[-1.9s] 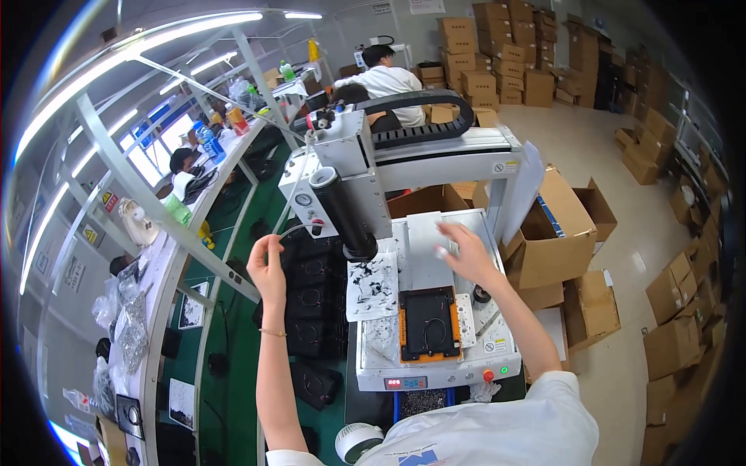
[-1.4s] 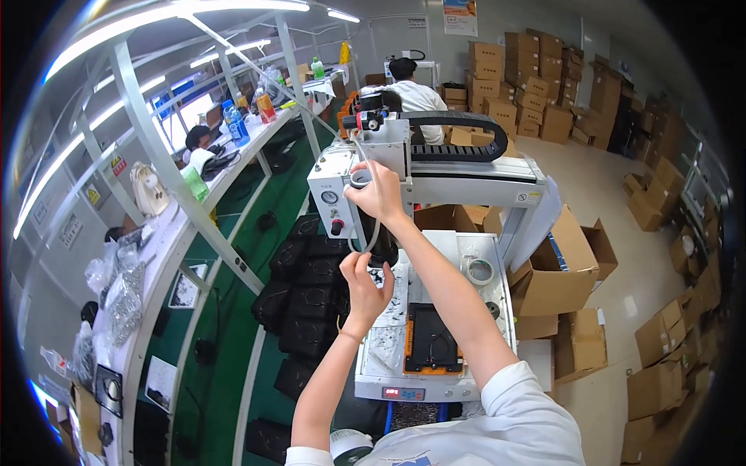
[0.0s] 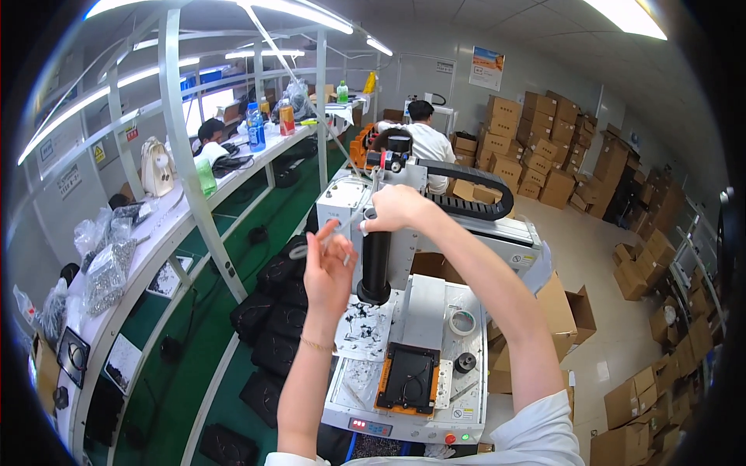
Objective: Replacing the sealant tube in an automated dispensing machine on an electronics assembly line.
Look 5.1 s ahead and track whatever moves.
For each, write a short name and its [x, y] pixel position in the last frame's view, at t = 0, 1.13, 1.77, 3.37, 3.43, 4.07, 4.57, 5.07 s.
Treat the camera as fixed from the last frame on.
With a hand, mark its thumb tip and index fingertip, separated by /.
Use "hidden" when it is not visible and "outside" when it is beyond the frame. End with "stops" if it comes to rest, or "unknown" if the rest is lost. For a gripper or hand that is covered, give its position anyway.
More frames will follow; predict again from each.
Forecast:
translucent air hose: [347, 221] [363, 242] [333, 213] hidden hidden [336, 199] [335, 200] [327, 192]
left hand: [309, 235]/[334, 220] [394, 268]/[368, 257] [306, 210]/[337, 199] unknown
right hand: [364, 231]/[385, 213] [368, 232]/[385, 212] [374, 229]/[380, 207] [380, 229]/[370, 205] [379, 229]/[371, 204] [379, 231]/[369, 205] [380, 226]/[371, 206] [372, 224]/[373, 201]

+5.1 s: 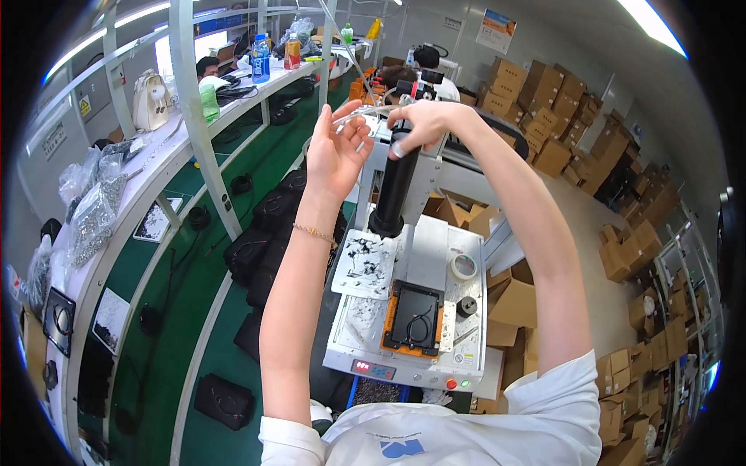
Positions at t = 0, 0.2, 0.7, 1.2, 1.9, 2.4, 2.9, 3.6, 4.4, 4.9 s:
black cylindrical sleeve: [395, 181] [405, 175] [398, 179] [400, 178] [400, 154] [420, 86] [516, 216] [475, 268] stops
silver and blue sealant tube: hidden hidden hidden hidden [408, 186] [408, 186] [408, 186] [408, 186] [396, 184] [394, 177]
translucent air hose: [359, 112] [369, 109] [367, 106] [368, 101] [368, 72] [342, 98] [360, 121] [374, 136] [385, 174] [385, 174]
left hand: [328, 107]/[361, 102] [331, 103]/[362, 98] [329, 99]/[361, 97] [331, 92]/[361, 91] [322, 69]/[350, 64] [310, 88]/[330, 89] [313, 112]/[332, 113] [327, 136]/[345, 142] [391, 205]/[374, 183] [410, 194]/[390, 182]
right hand: [401, 151]/[400, 130] [405, 148]/[396, 130] [397, 149]/[407, 130] [407, 153]/[400, 130] [407, 117]/[404, 104] [429, 22]/[455, 38] [530, 180]/[545, 166] [481, 257]/[499, 246] [381, 136]/[388, 134] [377, 147]/[383, 139]

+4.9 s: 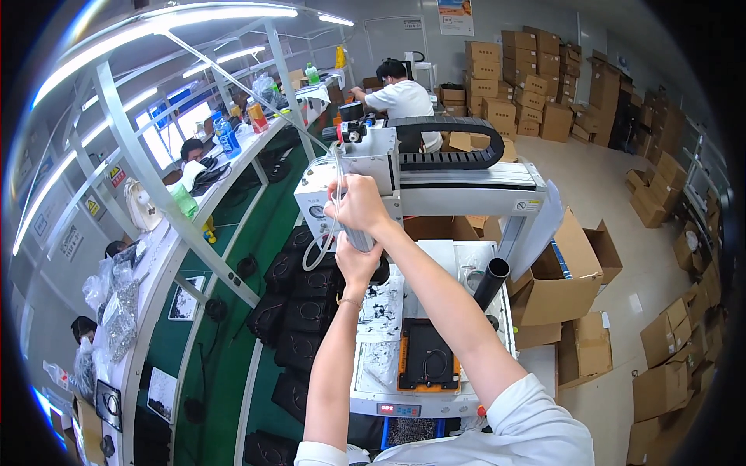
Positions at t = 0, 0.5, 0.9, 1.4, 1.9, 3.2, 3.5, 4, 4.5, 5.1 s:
translucent air hose: [328, 242] [328, 242] [328, 242] [328, 242] [328, 242] [296, 217] [300, 205] [308, 222] [331, 243] [331, 243]
left hand: [385, 237]/[362, 230] [379, 231]/[357, 232] [379, 225]/[352, 210] [374, 221]/[352, 220] [375, 233]/[351, 220] [264, 225]/[291, 203] [265, 214]/[292, 197] [347, 230]/[328, 207] [375, 233]/[346, 229] [379, 242]/[350, 232]
right hand: [327, 207]/[332, 195] [328, 209]/[330, 199] [326, 202]/[333, 191] [329, 210]/[326, 202] [319, 210]/[325, 193] [332, 216]/[346, 192] [351, 211]/[354, 192] [362, 215]/[346, 195] [372, 218]/[360, 176] [478, 356]/[469, 333]

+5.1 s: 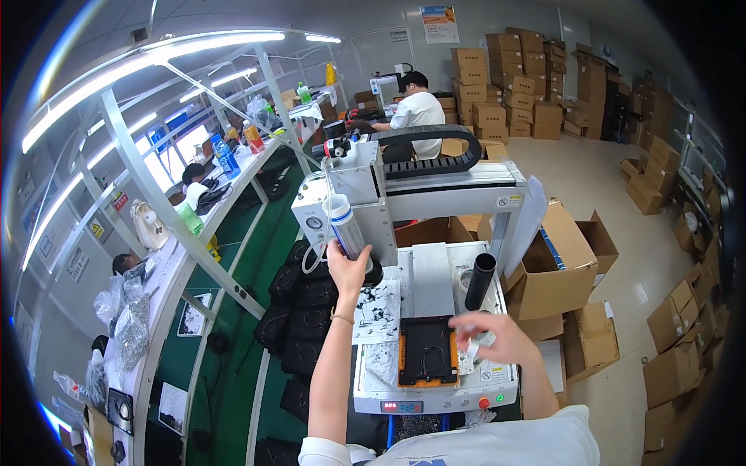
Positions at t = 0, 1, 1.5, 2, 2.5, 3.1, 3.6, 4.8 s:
silver and blue sealant tube: [345, 230] [343, 231] [347, 231] [345, 232] [327, 231] [328, 232] [342, 232] [344, 275]
left hand: [367, 248]/[340, 240] [364, 246]/[347, 241] [370, 251]/[351, 247] [365, 249]/[344, 240] [360, 241]/[338, 242] [364, 249]/[345, 243] [368, 261]/[352, 247] [369, 262]/[371, 258]
right hand: [463, 343]/[452, 322] [472, 391]/[460, 377] [471, 388]/[461, 375] [473, 386]/[464, 376] [477, 387]/[467, 377] [483, 386]/[476, 377] [490, 390]/[486, 382] [474, 396]/[469, 389]

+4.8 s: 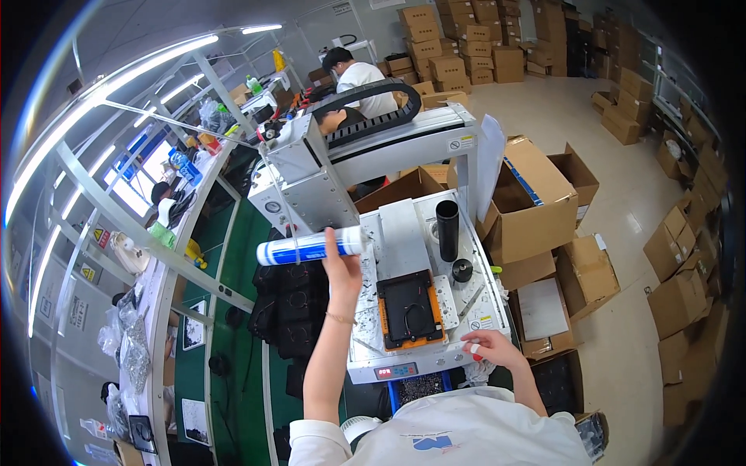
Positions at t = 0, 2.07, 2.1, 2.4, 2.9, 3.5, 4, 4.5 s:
silver and blue sealant tube: [309, 248] [525, 356] [523, 357] [541, 367] [543, 375] [521, 367] [525, 367] [533, 361]
left hand: [329, 230]/[334, 227] [484, 401]/[484, 396] [484, 402]/[484, 397] [484, 401]/[484, 396] [486, 400]/[487, 397] [480, 405]/[479, 401] [479, 405]/[477, 400] [482, 398]/[481, 394]
right hand: [467, 350]/[462, 343] [516, 356]/[530, 347] [513, 357]/[528, 347] [559, 359]/[555, 359] [565, 364]/[558, 358] [507, 375]/[530, 359] [515, 374]/[538, 358] [536, 363]/[554, 354]

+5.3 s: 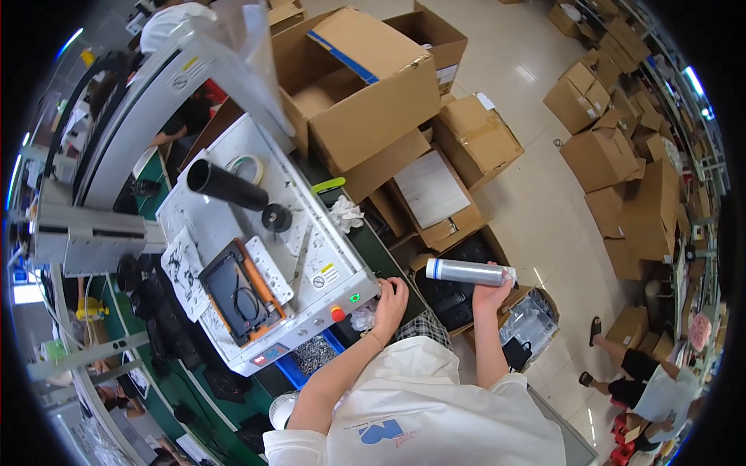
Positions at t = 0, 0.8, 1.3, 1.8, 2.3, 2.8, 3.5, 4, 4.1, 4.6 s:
silver and blue sealant tube: [469, 273] [355, 223] hidden hidden hidden hidden hidden hidden hidden hidden
left hand: [396, 296]/[396, 277] [390, 301]/[385, 286] [401, 311]/[400, 304] [401, 327]/[403, 324] [410, 245]/[411, 236] [389, 238]/[377, 234] [389, 238]/[381, 236] [392, 242]/[382, 240] [391, 249]/[382, 242] [386, 257]/[383, 255]
right hand: [505, 270]/[501, 264] [400, 251]/[398, 255] [467, 303]/[465, 304] [466, 331]/[463, 331] [451, 253]/[449, 253] [452, 125]/[451, 114] [439, 78]/[441, 81] [415, 66]/[425, 55] [415, 66]/[426, 54] [428, 60]/[433, 47]

